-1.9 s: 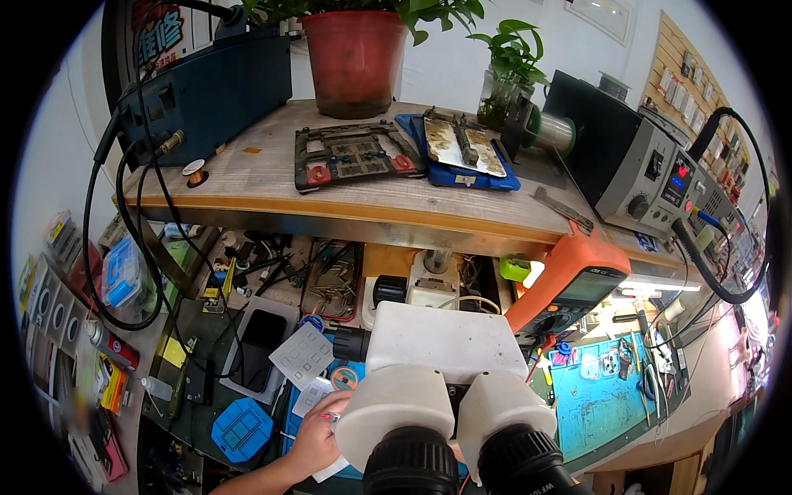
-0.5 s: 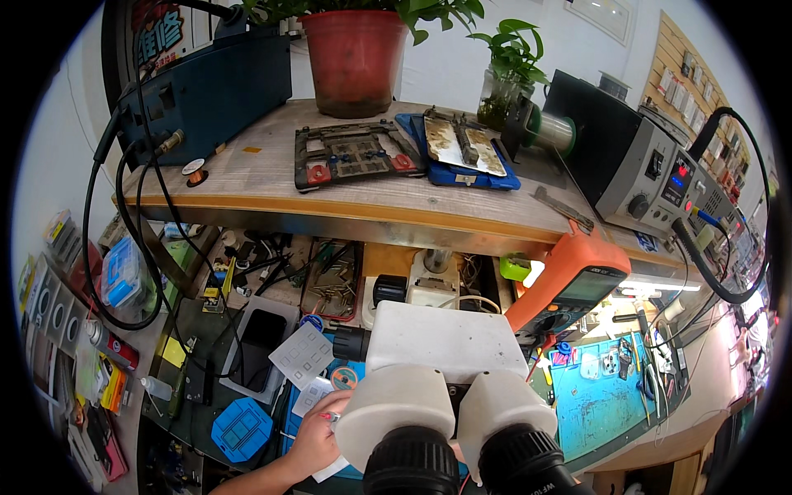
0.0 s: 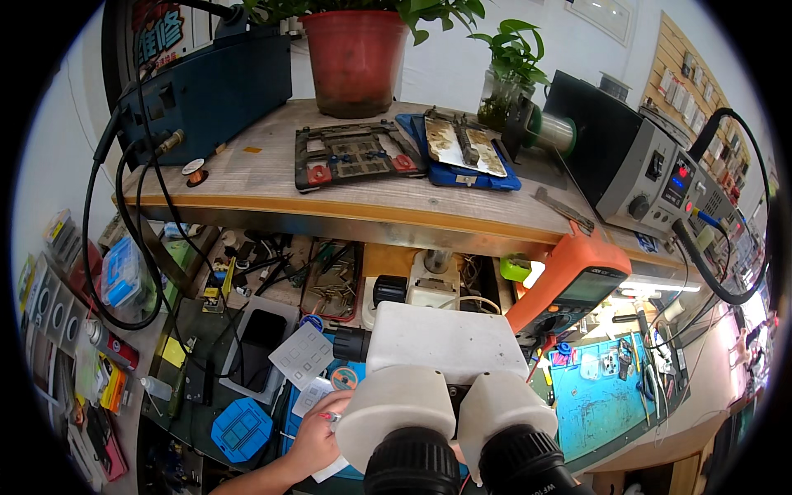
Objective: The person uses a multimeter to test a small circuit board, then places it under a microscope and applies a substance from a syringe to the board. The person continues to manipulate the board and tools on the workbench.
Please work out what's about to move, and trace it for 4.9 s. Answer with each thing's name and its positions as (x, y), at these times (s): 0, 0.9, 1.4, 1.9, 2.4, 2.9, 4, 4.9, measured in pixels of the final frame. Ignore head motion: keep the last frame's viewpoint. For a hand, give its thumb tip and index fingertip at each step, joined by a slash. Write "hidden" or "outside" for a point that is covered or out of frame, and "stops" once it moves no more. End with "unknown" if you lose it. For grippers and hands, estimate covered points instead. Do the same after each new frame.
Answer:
syringe with pink tip: (333, 418) (331, 418) (330, 418) (331, 418) (334, 417) hidden (423, 447) (399, 445)
left hand: (364, 427)/(367, 402) (366, 427)/(367, 402) (365, 428)/(367, 403) (364, 429)/(365, 404) (365, 427)/(365, 402) (364, 427)/(366, 404) (419, 466)/(409, 449) (176, 419)/(145, 411)
right hand: (455, 415)/(437, 413) (455, 417)/(439, 416) (450, 422)/(437, 422) (450, 421)/(439, 420) (454, 422)/(442, 417) (440, 432)/(438, 415) (528, 473)/(526, 471) (459, 442)/(458, 440)

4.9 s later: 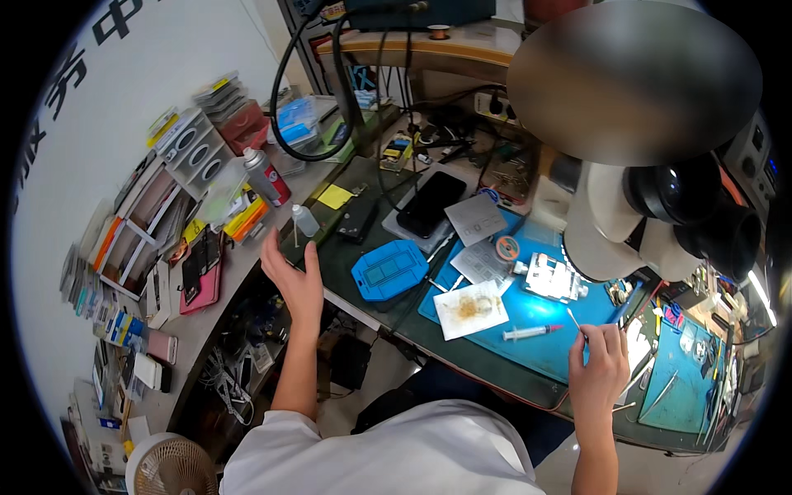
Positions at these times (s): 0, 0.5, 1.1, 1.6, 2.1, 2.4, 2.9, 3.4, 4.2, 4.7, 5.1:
small clear plastic bottle: (304, 222) (350, 242) hidden hidden (468, 299) (469, 297) (471, 295) stops
white cotton swab: (575, 322) (505, 334) (481, 342) (484, 343) (572, 296) hidden hidden hidden hidden hidden hidden
left hand: (315, 249)/(283, 235) (351, 253)/(343, 218) (434, 316)/(459, 302) (436, 313)/(463, 299) (475, 316)/(477, 278) stops
right hand: (584, 337)/(585, 333) (516, 348)/(506, 346) (498, 353)/(484, 358) (501, 353)/(488, 359) (578, 305)/(579, 296) (575, 303)/(574, 294) (577, 306)/(574, 295) stops

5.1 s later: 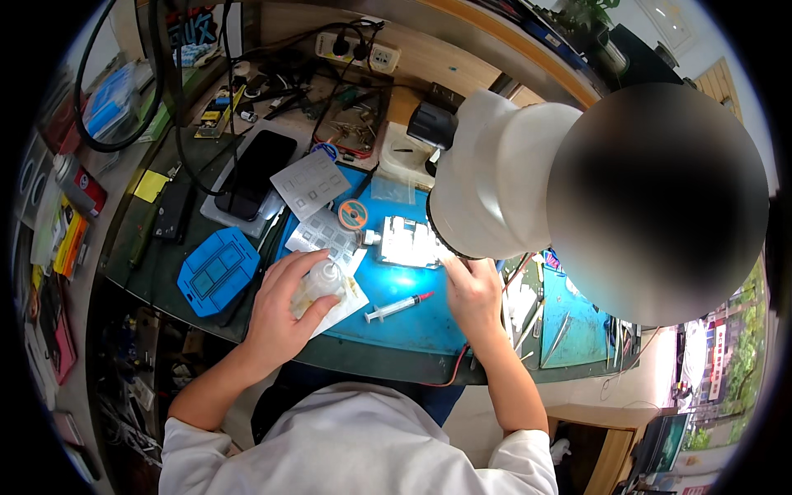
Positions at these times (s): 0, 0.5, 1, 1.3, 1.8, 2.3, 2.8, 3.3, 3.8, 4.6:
small clear plastic bottle: (321, 281) (320, 281) (319, 281) (214, 272) (140, 254) (152, 257) (152, 257) (152, 257) hidden hidden
white cotton swab: hidden hidden hidden (476, 281) (448, 312) stops
metal tweezers: (556, 339) (556, 339) (556, 339) (556, 339) (556, 339) (556, 339) (556, 339) (556, 339) (593, 356) (510, 396)
right hand: (456, 267)/(447, 256) (456, 269)/(449, 257) (453, 266)/(450, 258) (489, 295)/(488, 286) (468, 354)/(475, 347) (549, 358)/(553, 350) (546, 352)/(550, 342) (559, 350)/(559, 335) (570, 343)/(582, 339) (497, 405)/(504, 394)

